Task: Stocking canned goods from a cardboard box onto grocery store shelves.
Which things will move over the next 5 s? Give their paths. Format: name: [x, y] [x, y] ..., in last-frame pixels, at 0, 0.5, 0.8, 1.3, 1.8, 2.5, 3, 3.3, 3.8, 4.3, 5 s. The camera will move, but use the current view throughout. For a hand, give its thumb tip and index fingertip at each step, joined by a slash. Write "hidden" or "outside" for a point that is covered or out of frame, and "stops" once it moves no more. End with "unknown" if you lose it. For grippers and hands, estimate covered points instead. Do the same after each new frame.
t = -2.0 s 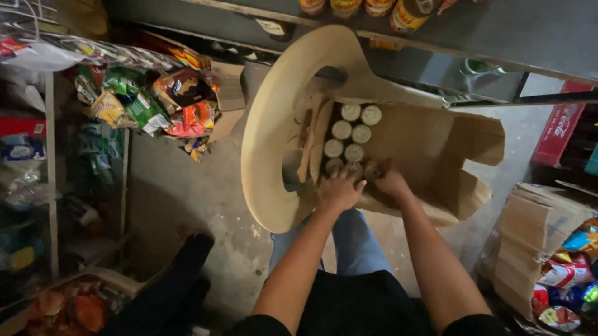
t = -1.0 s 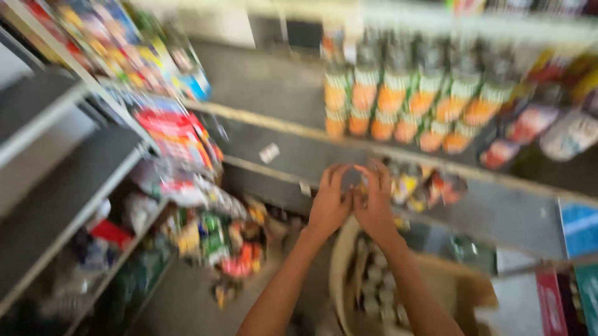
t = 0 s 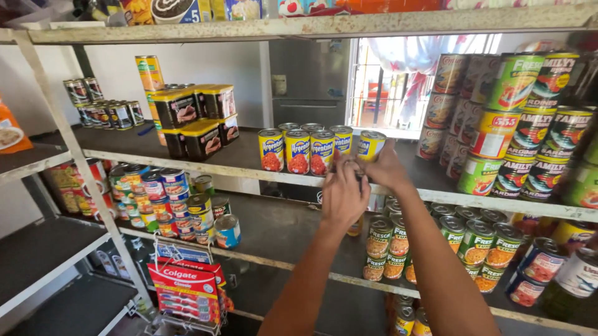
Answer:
yellow Argentina can: [370, 147] [401, 190] [468, 315] outside outside outside outside stops
left hand: [364, 178]/[354, 162] [403, 217]/[374, 181] outside/[449, 299] outside outside outside outside outside outside [422, 298]/[418, 270] [254, 118]/[265, 118]
right hand: [355, 158]/[385, 142] [381, 209]/[418, 168] [461, 332]/[466, 285] outside outside outside outside outside outside [430, 303]/[428, 280] [339, 158]/[372, 109]

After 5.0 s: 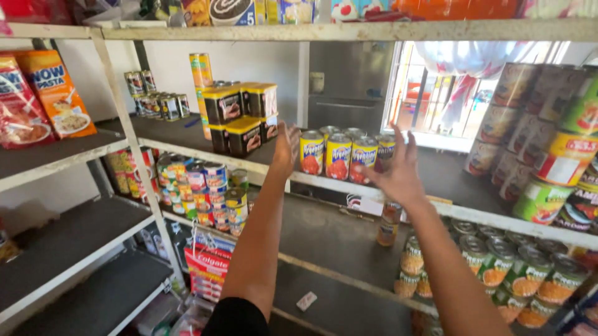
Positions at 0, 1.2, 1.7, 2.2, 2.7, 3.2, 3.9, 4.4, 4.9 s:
yellow Argentina can: [338, 157] [417, 177] [480, 249] outside outside outside stops
yellow Argentina can: [311, 153] [388, 174] [394, 170] stops
yellow Argentina can: [363, 161] [444, 178] stops
yellow Argentina can: [329, 133] [391, 147] hidden hidden hidden hidden hidden hidden hidden
yellow Argentina can: [353, 136] [417, 149] [415, 166] stops
yellow Argentina can: [385, 150] [443, 156] hidden hidden hidden hidden hidden hidden hidden
left hand: [279, 122]/[290, 123] [370, 138]/[377, 136] [419, 241]/[436, 236] outside outside outside outside outside [420, 236]/[416, 206]
right hand: [356, 170]/[394, 125] [411, 184]/[431, 156] [486, 262]/[501, 222] outside outside outside outside outside [434, 253]/[434, 229]

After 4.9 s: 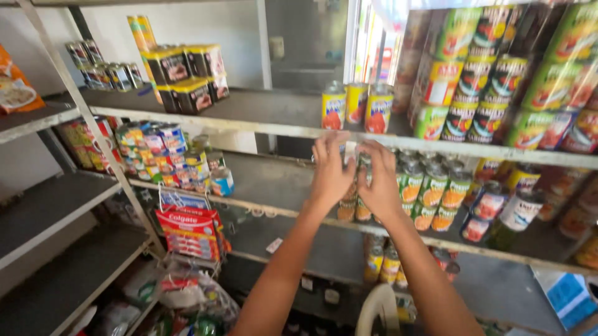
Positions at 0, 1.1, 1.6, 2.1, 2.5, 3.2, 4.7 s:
yellow Argentina can: [334, 108] [346, 178] [440, 335] outside outside outside hidden
left hand: [353, 158]/[346, 131] [350, 192]/[343, 171] outside/[433, 331] outside outside outside [360, 171]/[363, 153]
right hand: [363, 170]/[361, 148] [366, 189]/[362, 162] [440, 335]/[437, 319] outside outside outside [387, 173]/[383, 155]

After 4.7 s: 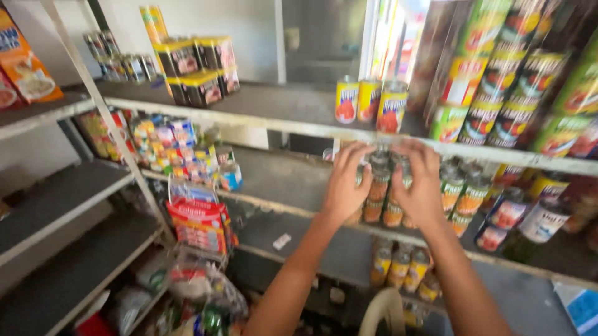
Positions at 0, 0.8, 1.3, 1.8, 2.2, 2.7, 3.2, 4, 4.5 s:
yellow Argentina can: [392, 109] [405, 124] [445, 289] outside outside outside stops
left hand: [368, 168]/[372, 148] [379, 161]/[360, 126] [405, 289]/[409, 279] outside outside outside outside [363, 202]/[367, 196] [348, 121]/[318, 92]
right hand: [398, 171]/[394, 150] [387, 135]/[410, 125] [442, 297]/[466, 284] outside outside outside outside [388, 206]/[381, 207] [352, 139]/[357, 132]

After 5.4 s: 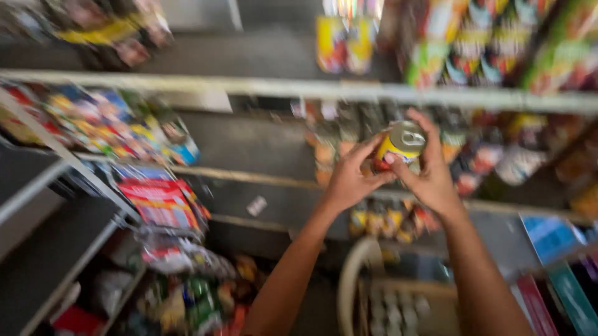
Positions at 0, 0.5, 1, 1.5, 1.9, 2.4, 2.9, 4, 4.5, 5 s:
yellow Argentina can: [400, 147] [461, 289] [441, 320] [425, 315] hidden hidden hidden hidden [421, 315] [421, 315]
yellow Argentina can: [331, 44] hidden hidden hidden hidden hidden [334, 24] [341, 72] [431, 246] outside
left hand: [396, 175]/[384, 133] [459, 306]/[448, 271] outside/[419, 311] outside/[415, 316] [420, 319]/[408, 290] [379, 232]/[376, 204] [336, 50]/[315, 8] [337, 69]/[348, 68] [436, 267]/[426, 238] outside/[420, 328]
right hand: [392, 156]/[415, 113] [463, 294]/[464, 277] [437, 320]/[445, 314] [426, 318]/[431, 311] [426, 307]/[426, 290] [386, 229]/[381, 212] [349, 81]/[343, 53] [376, 75]/[382, 42] [432, 252]/[430, 226] [449, 332]/[459, 321]

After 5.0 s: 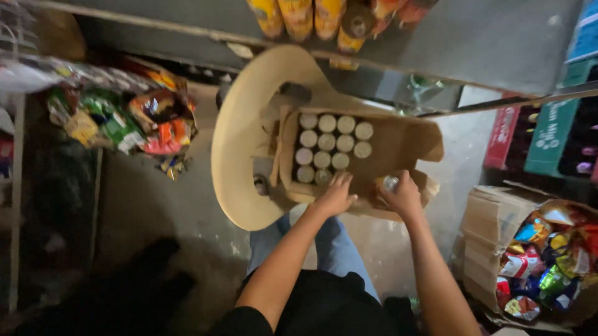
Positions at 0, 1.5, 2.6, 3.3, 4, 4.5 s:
yellow Argentina can: [388, 187] hidden hidden hidden [366, 165] [366, 165]
yellow Argentina can: hidden hidden hidden hidden [396, 192] [366, 184]
left hand: [356, 196]/[350, 172] [294, 141]/[291, 115] unknown
right hand: [377, 184]/[394, 172] [299, 140]/[300, 126] unknown

